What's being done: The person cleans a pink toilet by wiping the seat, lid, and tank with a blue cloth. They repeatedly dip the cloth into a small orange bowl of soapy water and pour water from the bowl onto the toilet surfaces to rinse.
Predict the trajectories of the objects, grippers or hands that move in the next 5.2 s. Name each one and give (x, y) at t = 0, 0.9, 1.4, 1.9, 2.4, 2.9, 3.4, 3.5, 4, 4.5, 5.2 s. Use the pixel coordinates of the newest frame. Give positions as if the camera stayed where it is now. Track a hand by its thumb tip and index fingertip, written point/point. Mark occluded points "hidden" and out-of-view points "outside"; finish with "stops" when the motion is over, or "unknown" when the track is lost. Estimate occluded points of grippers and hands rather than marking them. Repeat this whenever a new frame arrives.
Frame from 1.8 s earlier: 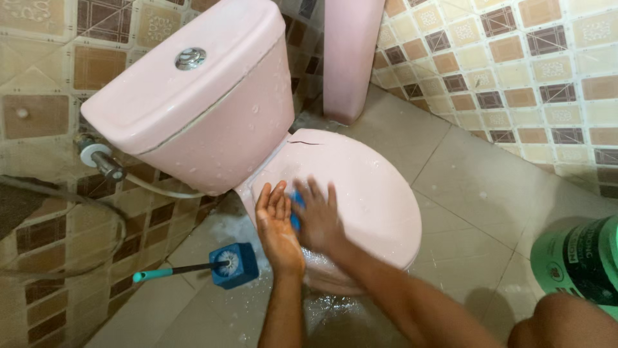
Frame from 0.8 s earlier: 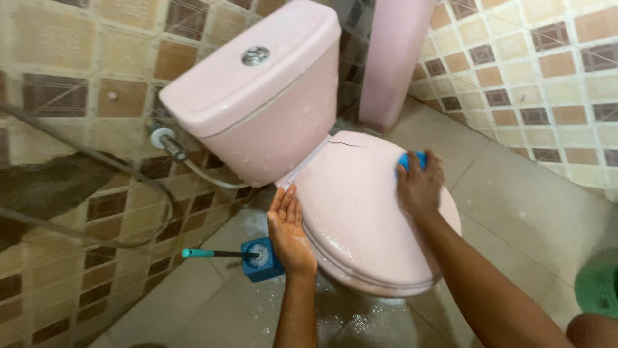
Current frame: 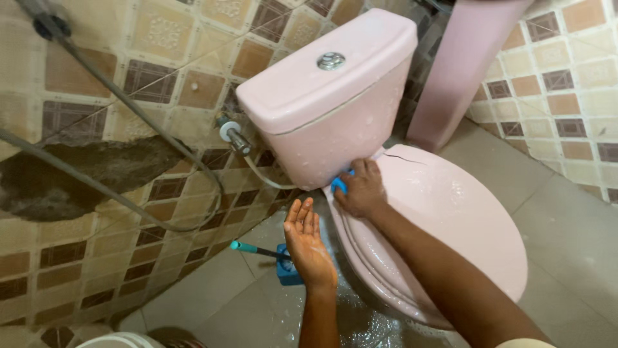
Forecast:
blue cloth: (342, 183) (340, 238) (323, 220) (324, 222) (349, 273) (349, 273) (402, 299) (415, 306) (541, 303) (558, 248) (542, 231)
left hand: (284, 224)/(297, 200) (270, 224)/(282, 202) (271, 228)/(283, 204) (275, 226)/(289, 202) (281, 225)/(294, 202) (303, 224)/(315, 202) (390, 218)/(402, 204) (405, 218)/(417, 203) (467, 225)/(477, 214) (490, 228)/(501, 219) (552, 227)/(546, 220)
right hand: (340, 184)/(346, 173) (351, 269)/(340, 247) (334, 238)/(322, 212) (327, 246)/(323, 224) (356, 297)/(340, 275) (365, 304)/(351, 282) (400, 320)/(400, 306) (408, 325)/(410, 312) (545, 308)/(554, 304) (556, 252)/(541, 246) (524, 229)/(520, 220)

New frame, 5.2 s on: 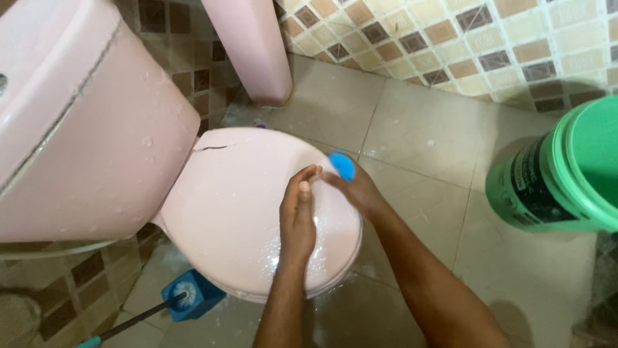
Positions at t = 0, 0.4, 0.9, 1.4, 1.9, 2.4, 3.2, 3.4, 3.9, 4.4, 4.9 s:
blue cloth: (342, 165) (359, 203) (268, 170) (210, 142) (242, 194) (143, 242) (200, 248) (240, 169) (173, 213) (178, 172) (206, 293)
left hand: (304, 181)/(314, 167) (321, 159)/(312, 142) (229, 224)/(198, 208) (202, 243)/(171, 229) (182, 261)/(147, 248) (157, 284)/(138, 272) (165, 284)/(150, 268) (173, 285)/(150, 270) (170, 286)/(140, 270) (169, 288)/(140, 275) (130, 310)/(140, 273)
right hand: (323, 174)/(326, 161) (343, 206)/(358, 187) (266, 190)/(253, 163) (202, 158)/(200, 132) (242, 216)/(230, 185) (145, 266)/(131, 243) (202, 270)/(188, 242) (234, 187)/(229, 159) (180, 234)/(163, 211) (173, 191)/(164, 164) (213, 317)/(196, 296)

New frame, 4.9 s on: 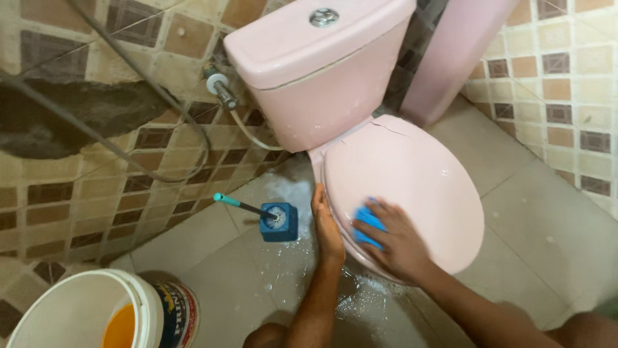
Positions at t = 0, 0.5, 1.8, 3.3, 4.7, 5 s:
blue cloth: (368, 226) (337, 228) (321, 161) (326, 201) (512, 213) (506, 260)
left hand: (317, 203)/(319, 184) (305, 197)/(316, 185) (264, 195)/(279, 178) unknown
right hand: (364, 245)/(358, 224) (342, 258)/(329, 235) (305, 191)/(308, 182) (319, 241)/(320, 222) (510, 217)/(514, 198) (502, 257)/(526, 246)

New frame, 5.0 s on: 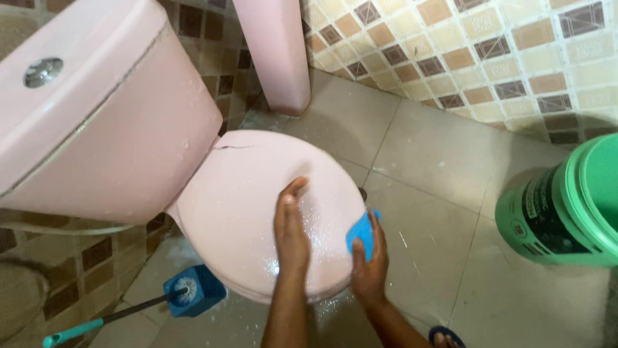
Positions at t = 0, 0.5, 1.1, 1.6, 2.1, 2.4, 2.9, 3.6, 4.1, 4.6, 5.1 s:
blue cloth: (362, 235) (276, 140) (197, 176) (269, 175) (282, 244) (268, 160) (278, 200) (242, 244) (151, 239) (208, 199) (185, 180)
left hand: (286, 197)/(299, 181) (224, 219)/(218, 207) (198, 234)/(187, 218) (163, 257)/(165, 228) (144, 267)/(164, 230) (135, 272)/(159, 232) (104, 293)/(135, 247) (101, 298)/(127, 255) (81, 312)/(112, 267) outside/(23, 277) outside
right hand: (356, 235)/(373, 211) (264, 156)/(272, 124) (191, 199)/(184, 164) (262, 199)/(252, 169) (280, 275)/(267, 239) (260, 181)/(257, 151) (275, 217)/(269, 186) (244, 269)/(231, 242) (155, 260)/(145, 236) (192, 219)/(198, 187) (176, 196)/(181, 167)

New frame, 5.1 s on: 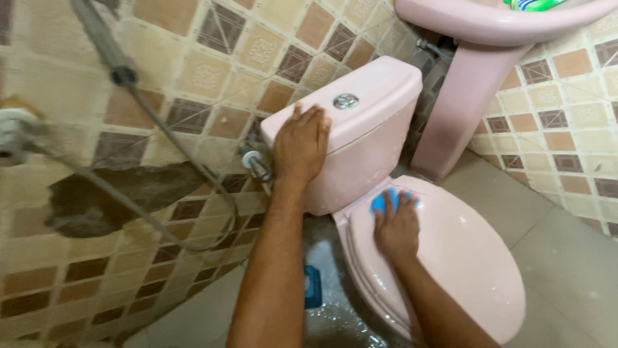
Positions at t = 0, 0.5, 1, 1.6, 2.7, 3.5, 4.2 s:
blue cloth: (388, 201) (329, 177) (352, 152) (387, 115) (402, 89) (383, 69) (391, 168)
left hand: (325, 119)/(321, 112) (328, 115)/(317, 99) (348, 103)/(322, 83) (354, 102)/(330, 87) (352, 102)/(329, 87) (331, 90)/(320, 81) (334, 112)/(317, 102)
right hand: (377, 211)/(389, 191) (374, 161)/(377, 162) (346, 155)/(371, 149) (369, 130)/(392, 119) (383, 101)/(402, 87) (379, 74)/(378, 71) (357, 173)/(364, 174)

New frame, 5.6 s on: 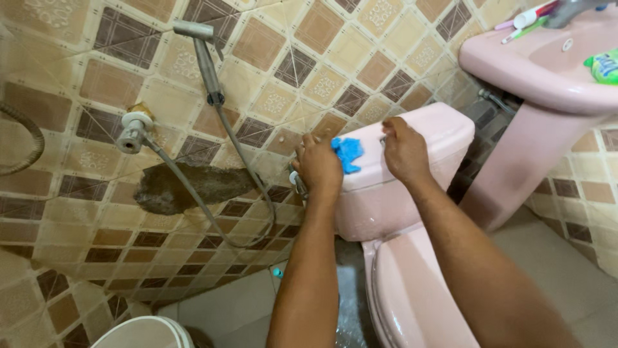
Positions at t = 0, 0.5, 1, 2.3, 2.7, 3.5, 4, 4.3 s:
blue cloth: (347, 154) (337, 143) (329, 188) (326, 187) (346, 228) (330, 203) (391, 231) (391, 226)
left hand: (330, 145)/(329, 131) (334, 140)/(329, 121) (328, 184)/(318, 184) (334, 186)/(324, 183) (348, 223)/(348, 224) (331, 207)/(331, 206) (390, 242)/(381, 236) (394, 238)/(391, 230)
right hand: (390, 134)/(386, 124) (384, 124)/(387, 129) (362, 136)/(367, 135) (355, 138)/(359, 132) (355, 139)/(358, 133) (356, 140)/(361, 138) (363, 142)/(362, 140) (406, 212)/(400, 205)

